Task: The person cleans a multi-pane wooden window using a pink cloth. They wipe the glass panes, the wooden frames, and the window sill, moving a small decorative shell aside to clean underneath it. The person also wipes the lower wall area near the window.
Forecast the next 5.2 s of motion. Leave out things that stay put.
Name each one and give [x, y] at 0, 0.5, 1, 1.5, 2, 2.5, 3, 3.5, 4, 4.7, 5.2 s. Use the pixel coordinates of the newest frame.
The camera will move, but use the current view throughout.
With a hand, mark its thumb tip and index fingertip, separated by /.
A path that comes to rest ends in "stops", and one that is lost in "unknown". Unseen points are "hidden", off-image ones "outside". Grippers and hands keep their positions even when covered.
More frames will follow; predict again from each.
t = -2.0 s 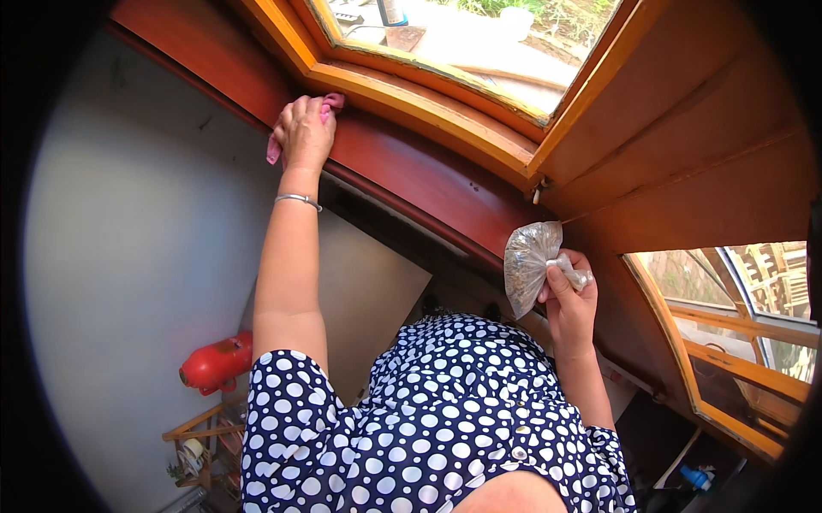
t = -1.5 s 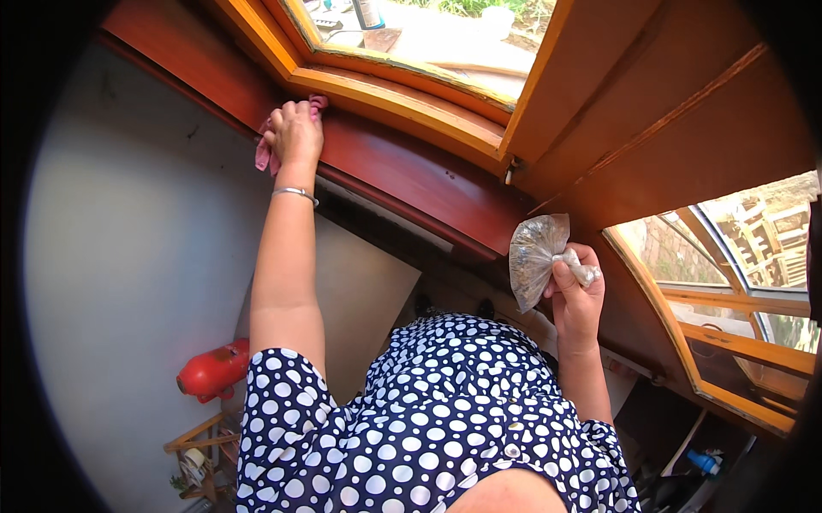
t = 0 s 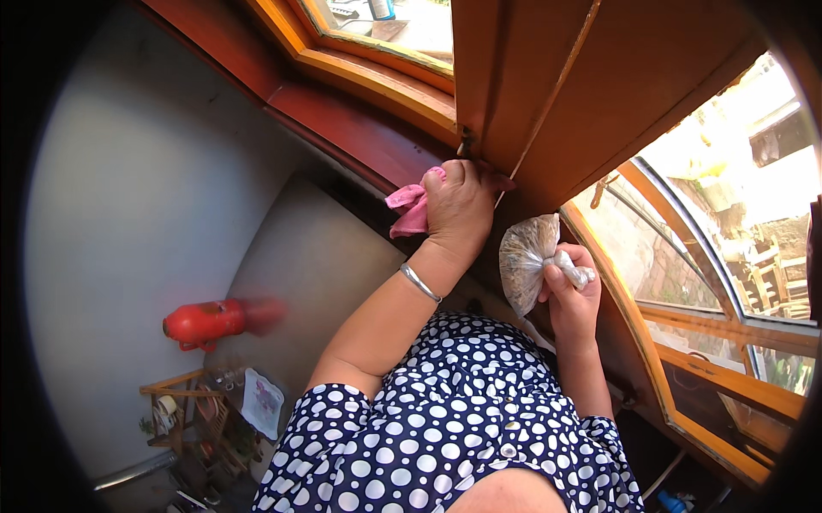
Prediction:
pink cloth: [419, 205] [418, 207] [408, 199] [406, 185] [389, 169] [377, 150] [418, 180] [375, 158] [395, 199] [391, 184] [377, 177]
small knotted plastic bag of seeds: [530, 262] [534, 264] [530, 265] [524, 268] [523, 259] [508, 256] [496, 236] [499, 238] stops
left hand: [492, 191]/[496, 178] [453, 212]/[455, 194] [465, 194]/[460, 178] [466, 182]/[470, 173] [423, 171]/[428, 149] [421, 145]/[423, 128] [455, 208]/[473, 185] [413, 163]/[420, 141] [449, 187]/[451, 165] [448, 194]/[458, 180] [402, 191]/[413, 164]
right hand: [548, 267]/[552, 254] [551, 270]/[553, 256] [544, 271]/[546, 255] [536, 272]/[538, 257] [536, 267]/[542, 252] [523, 264]/[529, 251] [513, 246]/[520, 235] [517, 249]/[526, 239] [519, 252]/[527, 238] [516, 255]/[523, 240] [519, 249]/[525, 239]

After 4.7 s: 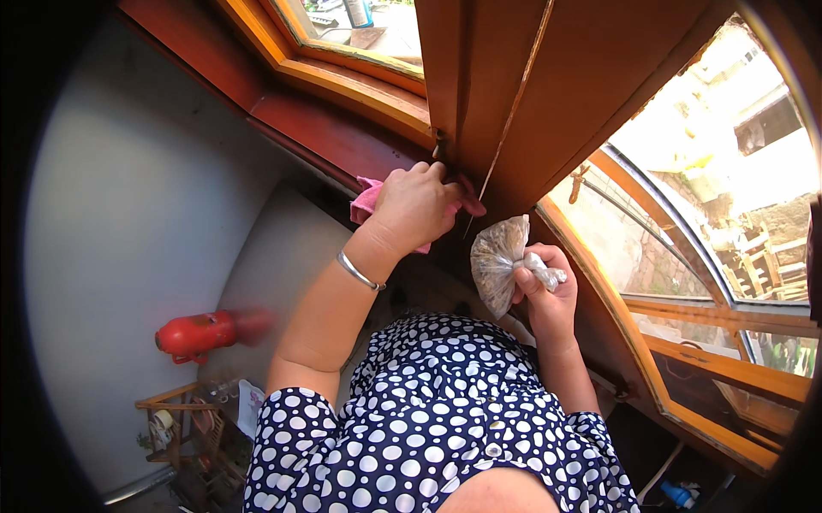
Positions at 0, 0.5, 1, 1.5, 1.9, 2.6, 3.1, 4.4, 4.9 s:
pink cloth: [388, 203] [373, 195] [295, 129] [280, 129] [357, 159] [401, 185] [395, 179] [446, 226] [366, 158]
small knotted plastic bag of seeds: [501, 263] [500, 259] [478, 246] [468, 247] [425, 201] [298, 103] [275, 103] stops
left hand: [445, 211]/[454, 197] [399, 208]/[410, 182] [321, 119]/[315, 108] [315, 104]/[308, 99] [392, 156]/[390, 149] [472, 200]/[472, 176] [455, 191]/[454, 177] [484, 236]/[479, 214] [383, 159]/[371, 136]
right hand: [515, 271]/[522, 256] [519, 265]/[524, 255] [499, 252]/[508, 242] [487, 259]/[497, 249] [450, 219]/[463, 202] [307, 102]/[303, 89] [375, 181]/[358, 152] [515, 294]/[512, 281] [489, 273]/[485, 253]

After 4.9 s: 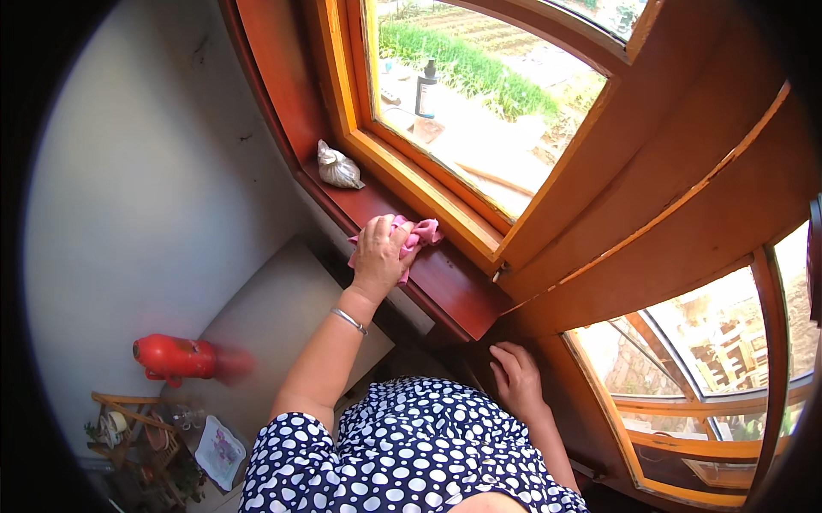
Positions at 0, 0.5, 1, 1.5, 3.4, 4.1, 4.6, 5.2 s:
pink cloth: [401, 241] [371, 202] [409, 250] [455, 300] [415, 262] [372, 205] [409, 258] [436, 285]
left hand: [416, 246]/[410, 222] [385, 202]/[377, 186] [434, 258]/[430, 237] [468, 309]/[472, 288] [432, 273]/[433, 251] [390, 206]/[383, 190] [439, 268]/[438, 245] [448, 293]/[450, 270]
right hand: [493, 365]/[494, 348] [475, 346]/[479, 315] [471, 344]/[478, 316] stops

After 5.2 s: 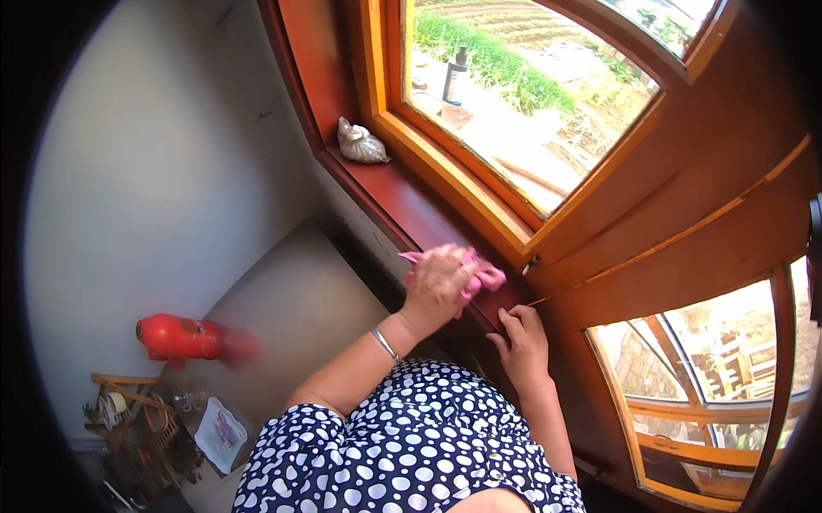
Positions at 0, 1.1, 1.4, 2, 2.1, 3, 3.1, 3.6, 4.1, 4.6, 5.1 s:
pink cloth: [460, 274] [325, 177] [327, 177] [347, 200] [359, 216] [433, 296] [403, 259] [335, 181] [321, 169] [318, 183] [344, 210]
left hand: [471, 283]/[475, 259] [326, 168]/[318, 162] [331, 166]/[324, 160] [355, 198]/[348, 190] [369, 214]/[362, 202] [444, 311]/[456, 291] [411, 276]/[423, 252] [340, 188]/[340, 175] [329, 174]/[330, 152] [323, 166]/[320, 161] [350, 201]/[347, 185]
right hand: [493, 337]/[500, 313] [499, 342]/[509, 317] [498, 342]/[508, 316] [494, 335]/[503, 310] [494, 334]/[503, 310] [511, 311]/[511, 302] [511, 307]/[514, 302] [515, 307]/[520, 305] [518, 308]/[523, 309] [515, 307]/[522, 307] [512, 304]/[518, 303]

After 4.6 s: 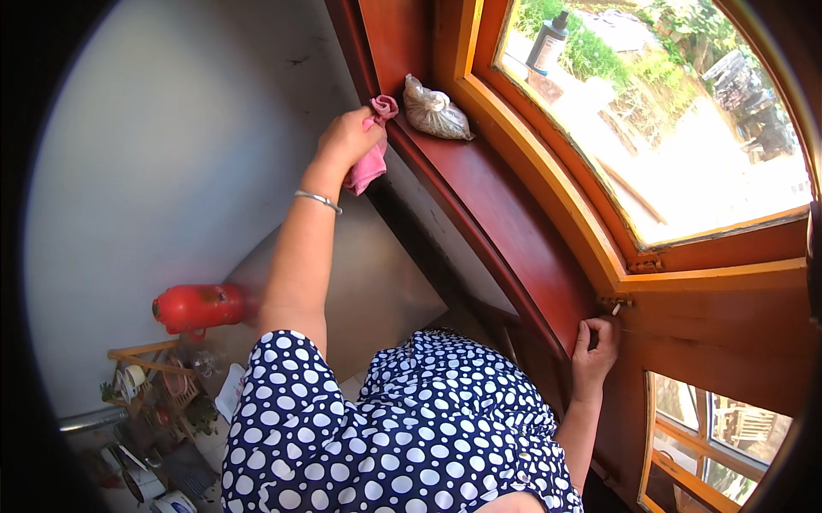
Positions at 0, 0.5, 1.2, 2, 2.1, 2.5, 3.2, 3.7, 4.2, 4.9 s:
pink cloth: [370, 146] [404, 184] [359, 138] [424, 208] [445, 234] [380, 135] [383, 138] [366, 129] [384, 142] [419, 206]
left hand: [377, 126]/[372, 118] [412, 176]/[409, 154] [377, 138]/[376, 126] [434, 195]/[441, 168] [453, 227]/[464, 201] [389, 130]/[388, 108] [395, 131]/[391, 116] [370, 123]/[360, 102] [384, 132]/[384, 116] [427, 188]/[432, 160]

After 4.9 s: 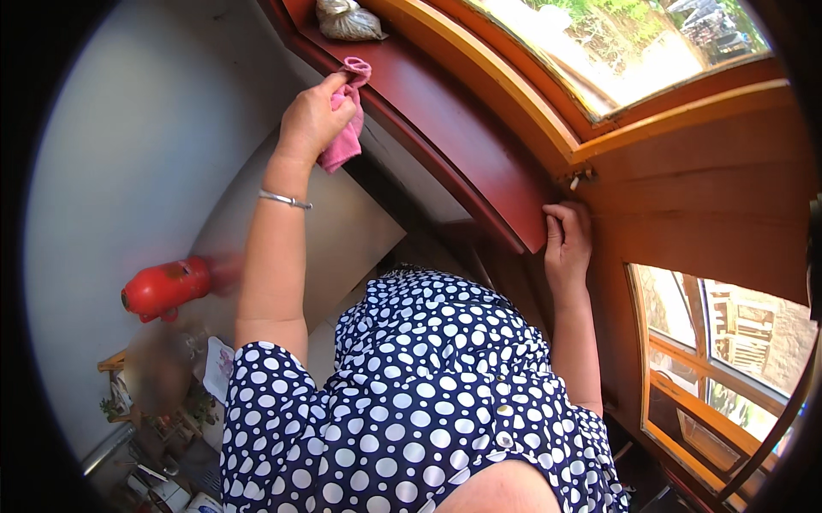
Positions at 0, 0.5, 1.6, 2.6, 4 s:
pink cloth: [344, 118] [444, 208] [479, 233] [253, 13] [485, 235]
left hand: [348, 98]/[352, 71] [452, 206]/[458, 177] [488, 249]/[507, 230] [242, 5]/[238, 1] [493, 226]/[469, 219]
right hand: [549, 217]/[549, 209] [548, 218]/[545, 208] [557, 220]/[552, 209] [565, 223]/[563, 214] [546, 215]/[547, 200]

